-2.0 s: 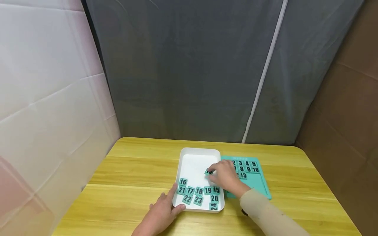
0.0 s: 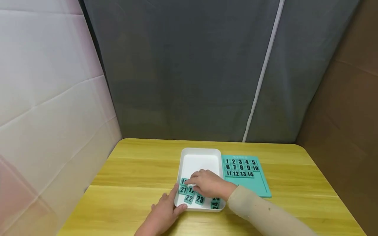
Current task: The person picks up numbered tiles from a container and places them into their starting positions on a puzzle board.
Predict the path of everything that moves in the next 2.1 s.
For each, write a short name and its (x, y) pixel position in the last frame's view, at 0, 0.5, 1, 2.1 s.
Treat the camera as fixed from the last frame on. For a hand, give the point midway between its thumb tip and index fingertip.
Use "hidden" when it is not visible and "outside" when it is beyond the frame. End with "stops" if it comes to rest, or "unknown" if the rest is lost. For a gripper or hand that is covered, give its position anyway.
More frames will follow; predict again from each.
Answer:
teal number tile 15: hidden (217, 189) (217, 189) (212, 182)
right hand: (181, 185) (194, 175) (204, 183) (204, 181)

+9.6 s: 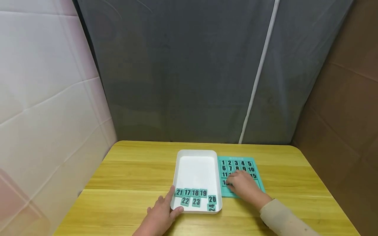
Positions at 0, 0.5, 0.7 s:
right hand: (219, 184) (217, 181) (212, 174)

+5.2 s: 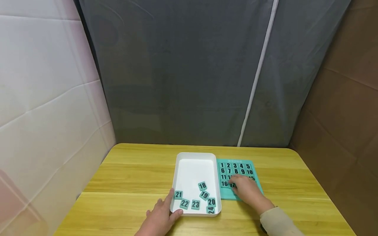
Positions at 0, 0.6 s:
right hand: (222, 185) (215, 182)

